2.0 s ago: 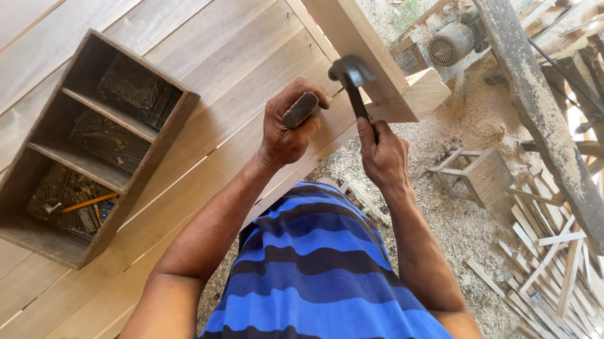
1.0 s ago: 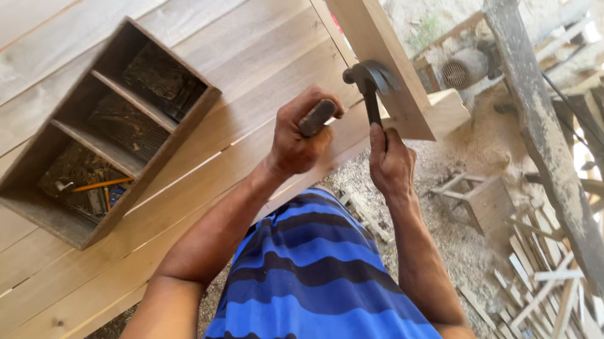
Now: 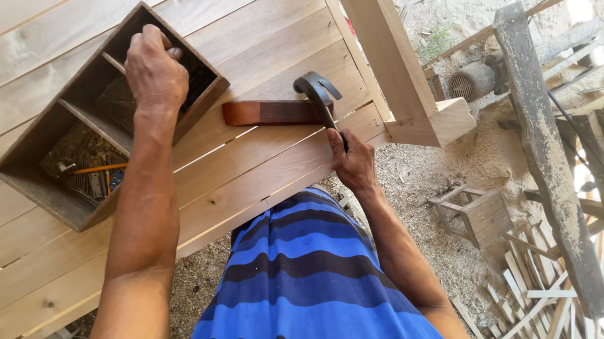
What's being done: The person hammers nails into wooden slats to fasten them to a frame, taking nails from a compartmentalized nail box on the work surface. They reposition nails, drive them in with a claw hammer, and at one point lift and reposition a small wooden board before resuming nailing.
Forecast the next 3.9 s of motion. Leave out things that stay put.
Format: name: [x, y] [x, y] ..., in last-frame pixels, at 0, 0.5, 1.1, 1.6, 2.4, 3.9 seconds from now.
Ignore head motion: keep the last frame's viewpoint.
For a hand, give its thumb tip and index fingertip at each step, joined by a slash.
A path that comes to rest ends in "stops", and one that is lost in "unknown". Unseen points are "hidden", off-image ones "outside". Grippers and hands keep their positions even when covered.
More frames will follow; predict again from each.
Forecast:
claw hammer: [321, 102] [333, 104] [389, 112] [394, 108] [422, 106] [372, 105]
left hand: [176, 53]/[166, 49] [220, 38]/[223, 45] [353, 78]/[361, 77] [355, 79]/[361, 84] [350, 82]/[360, 85] [320, 127]/[318, 91]
right hand: [329, 131]/[335, 144] [344, 135]/[347, 152] [388, 146]/[383, 160] [389, 145]/[385, 158] [395, 148]/[391, 160] [366, 131]/[375, 142]

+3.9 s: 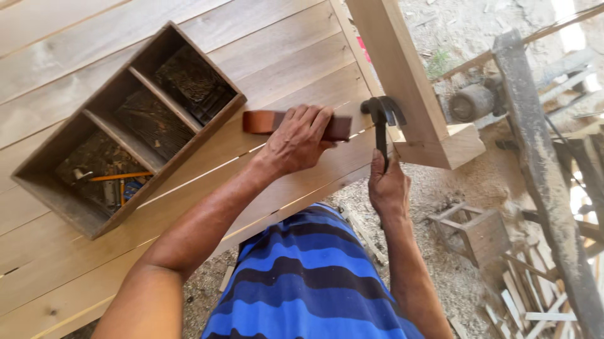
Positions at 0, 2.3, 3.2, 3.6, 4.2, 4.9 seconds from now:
claw hammer: [380, 124] [395, 103] [375, 89] [373, 89] [388, 91] [446, 61]
dark reddish-brown wooden block: [296, 124] [341, 112] [326, 121] [307, 67] [330, 44] [344, 48]
left hand: [331, 144]/[330, 109] [337, 119]/[354, 108] [337, 120]/[346, 113] [318, 83]/[329, 73] [331, 62]/[342, 54] [340, 62]/[353, 56]
right hand: [374, 149]/[381, 159] [387, 134]/[397, 132] [372, 117]/[377, 138] [373, 120]/[378, 141] [389, 128]/[382, 154] [433, 132]/[420, 156]

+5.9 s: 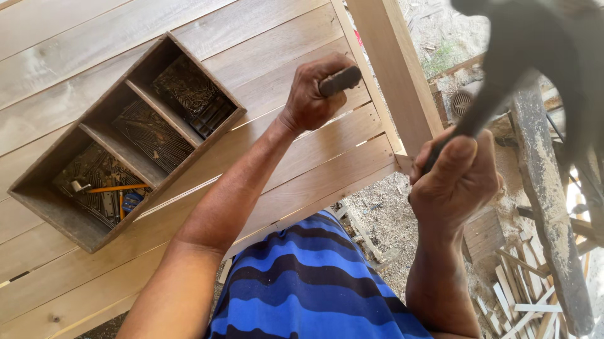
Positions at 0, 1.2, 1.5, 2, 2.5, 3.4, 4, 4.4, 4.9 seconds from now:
claw hammer: [505, 75] [363, 75] [363, 81] [411, 46] [385, 66] [383, 47] [426, 21] outside [437, 24]
dark reddish-brown wooden block: [339, 82] [309, 69] [312, 3] [331, 9] [335, 25] [332, 24] [331, 16] [284, 34] [278, 43]
left hand: [335, 86]/[351, 81] [317, 80]/[329, 71] [319, 32]/[325, 24] [331, 29]/[341, 23] [332, 35]/[350, 25] [331, 36]/[349, 11] [327, 35]/[334, 27] [300, 51]/[312, 39] [292, 58]/[310, 40]
right hand: [454, 150]/[431, 156] [360, 105]/[366, 125] [360, 109]/[365, 132] [402, 104]/[391, 132] [387, 120]/[386, 141] [393, 104]/[397, 133] [424, 94]/[409, 127] [450, 89]/[429, 110] [385, 81]/[376, 95]

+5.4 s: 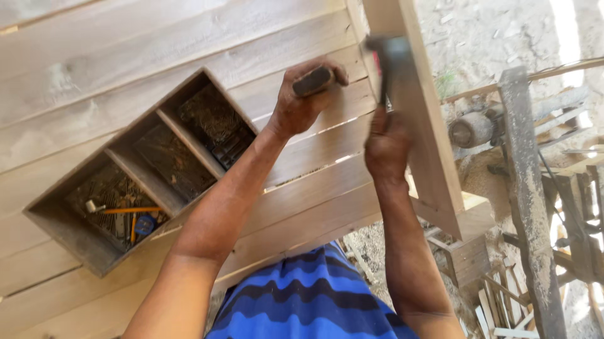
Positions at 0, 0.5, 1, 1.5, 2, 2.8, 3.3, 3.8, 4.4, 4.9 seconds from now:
claw hammer: [387, 66] [371, 89] [404, 74] [409, 76] [406, 53] [426, 32] [366, 24] [365, 41] [407, 13] [392, 3]
dark reddish-brown wooden block: [312, 82] [298, 46] [343, 14] [346, 43] [341, 28] [332, 22] [334, 29] outside outside outside
left hand: [326, 92]/[341, 81] [315, 68]/[329, 50] [337, 36]/[354, 27] [342, 44]/[366, 42] [339, 37]/[360, 33] [329, 44]/[343, 37] [333, 47]/[348, 40] outside outside [319, 5]/outside
right hand: [380, 108]/[381, 130] [365, 118]/[368, 143] [396, 131]/[387, 153] [410, 141]/[402, 161] [409, 110]/[403, 140] [393, 82]/[386, 94] [362, 61]/[367, 87] [363, 73]/[365, 105] [386, 77]/[381, 103] [392, 72]/[388, 107]

